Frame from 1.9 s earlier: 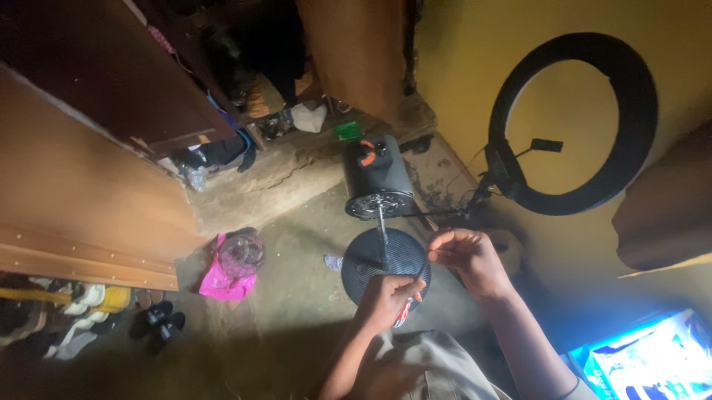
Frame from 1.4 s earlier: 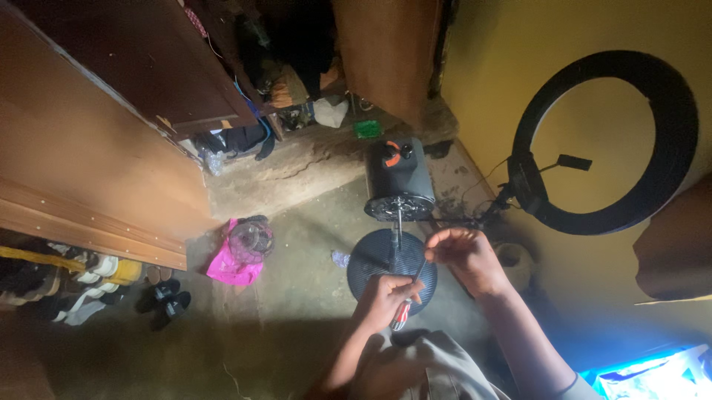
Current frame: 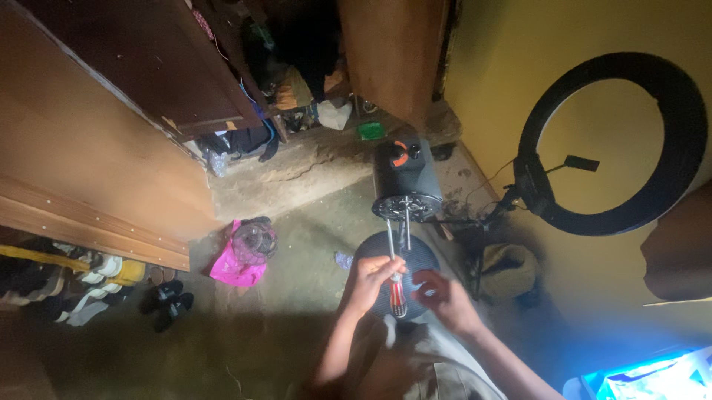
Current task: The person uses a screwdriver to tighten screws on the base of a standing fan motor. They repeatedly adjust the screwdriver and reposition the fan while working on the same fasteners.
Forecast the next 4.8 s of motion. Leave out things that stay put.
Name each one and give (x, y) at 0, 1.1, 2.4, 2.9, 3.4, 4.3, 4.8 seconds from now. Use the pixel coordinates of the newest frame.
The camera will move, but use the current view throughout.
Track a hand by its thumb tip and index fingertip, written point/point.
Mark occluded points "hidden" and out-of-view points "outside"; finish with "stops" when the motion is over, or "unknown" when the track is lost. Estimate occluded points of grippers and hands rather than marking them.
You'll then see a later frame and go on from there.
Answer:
left hand: (396, 262)/(404, 266) (399, 257)/(405, 258) (415, 232)/(408, 244) (412, 231)/(404, 237) (412, 231)/(405, 236) (395, 226)/(392, 228) (394, 235)/(396, 239)
right hand: (416, 299)/(414, 283) (397, 311)/(394, 306) (406, 317)/(405, 301) (406, 304)/(397, 303) (402, 300)/(388, 301) (397, 300)/(383, 293) (398, 294)/(386, 290)

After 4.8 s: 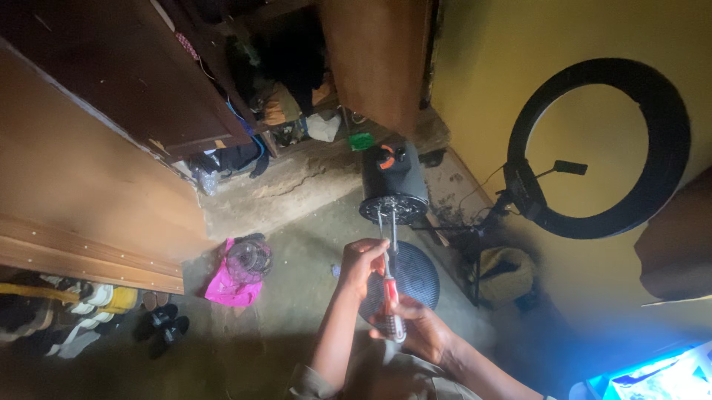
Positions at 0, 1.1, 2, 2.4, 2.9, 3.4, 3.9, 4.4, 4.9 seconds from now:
red and white handled screwdriver: (389, 284) (374, 281) (377, 281) (374, 280) (370, 280) (371, 281) (379, 278) stops
left hand: (386, 243)/(388, 247) (378, 233)/(377, 240) (376, 232)/(380, 238) (376, 230)/(382, 234) (376, 230)/(374, 235) (380, 238)/(397, 236) (391, 236)/(400, 236) (386, 238)/(398, 235) (393, 235)/(403, 231)
right hand: (393, 301)/(381, 299) (379, 304)/(372, 303) (377, 298)/(369, 303) (379, 297)/(369, 296) (369, 303)/(364, 306) (377, 303)/(367, 305) (388, 299)/(370, 290) (381, 298)/(362, 297) (383, 298)/(366, 297)

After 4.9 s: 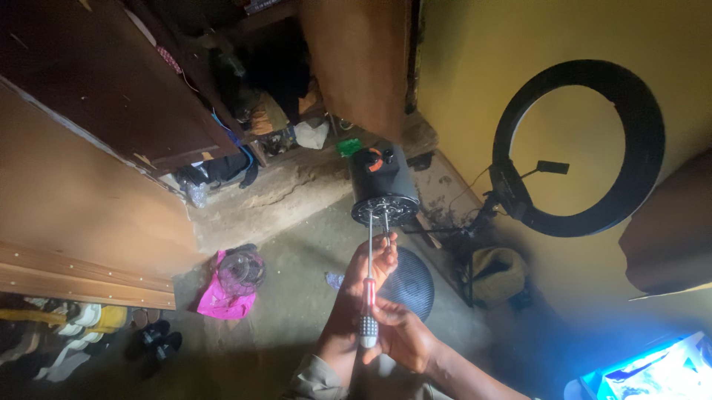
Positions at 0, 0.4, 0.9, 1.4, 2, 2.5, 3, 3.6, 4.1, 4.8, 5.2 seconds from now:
left hand: (383, 243)/(393, 238) (381, 244)/(393, 240) (378, 241)/(393, 238) (371, 235)/(381, 239) (369, 240)/(371, 248) (364, 235)/(371, 242) (366, 237)/(370, 244) (371, 233)/(370, 239) (370, 231)/(369, 237) (363, 227)/(368, 236) (363, 224)/(365, 236)

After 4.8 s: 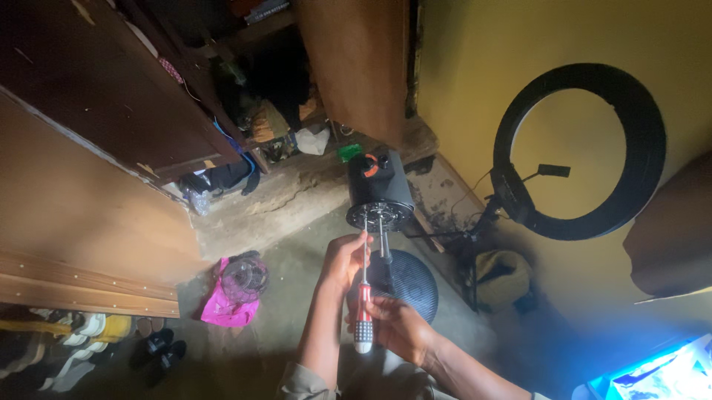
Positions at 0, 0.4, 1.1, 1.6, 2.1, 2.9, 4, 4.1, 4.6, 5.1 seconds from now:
red and white handled screwdriver: (365, 289) (374, 291) (456, 222) (422, 194) (429, 200) (427, 219) (435, 219) (437, 219) (442, 224) (443, 225)
black standing fan with bare motor: (378, 191) (378, 191) (378, 191) (378, 196) (384, 200) (379, 210) (385, 217) (387, 217) stops
left hand: (364, 232)/(368, 241) (363, 230)/(366, 241) (353, 233)/(342, 236) (388, 241)/(345, 205) (396, 237)/(352, 213) (392, 239)/(354, 231) (404, 242)/(375, 241) (404, 244)/(377, 246) (365, 249)/(379, 244) (360, 241)/(386, 244)
right hand: (371, 304)/(357, 305) (375, 301)/(368, 307) (441, 241)/(433, 230) (413, 199)/(409, 207) (418, 205)/(417, 212) (411, 231)/(412, 206) (417, 238)/(417, 211) (417, 238)/(419, 213) (422, 238)/(424, 235) (421, 237)/(425, 233)

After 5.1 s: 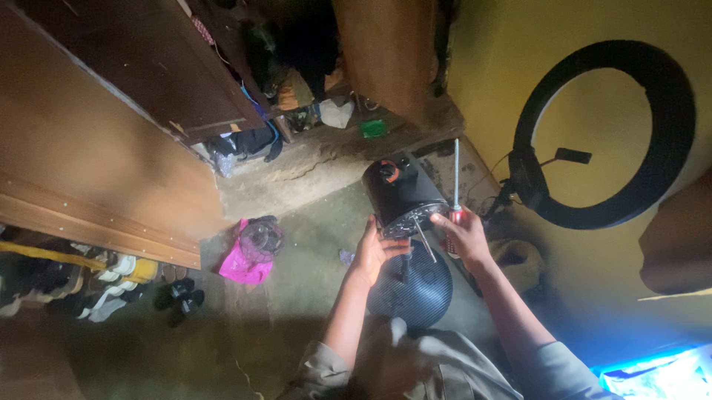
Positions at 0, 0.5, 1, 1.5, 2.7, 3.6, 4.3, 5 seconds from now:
red and white handled screwdriver: (456, 207) (457, 215) (458, 278) (472, 289) (464, 309) (369, 290) (370, 251) (375, 252)
left hand: (371, 215)/(397, 222) (371, 220)/(398, 228) (439, 273)/(449, 273) (479, 284)/(481, 290) (468, 301)/(470, 306) (374, 263)/(379, 270) (367, 223)/(379, 232) (370, 223)/(382, 235)
right hand: (433, 217)/(437, 214) (435, 224)/(439, 222) (448, 294)/(450, 287) (500, 323)/(496, 319) (654, 363)/(652, 367) (436, 285)/(435, 280) (397, 253)/(397, 250) (403, 250)/(413, 249)

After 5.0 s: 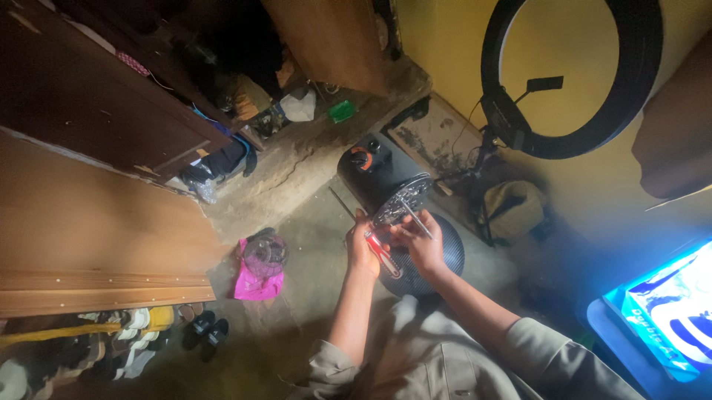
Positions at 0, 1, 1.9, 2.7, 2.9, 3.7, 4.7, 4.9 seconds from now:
right hand: (397, 227)/(406, 224) (394, 224)/(391, 230) (395, 223)/(388, 232) (391, 226)/(385, 232) (390, 228)/(389, 234) (414, 210)/(413, 202) (410, 215)/(415, 208) (417, 211)/(413, 201)

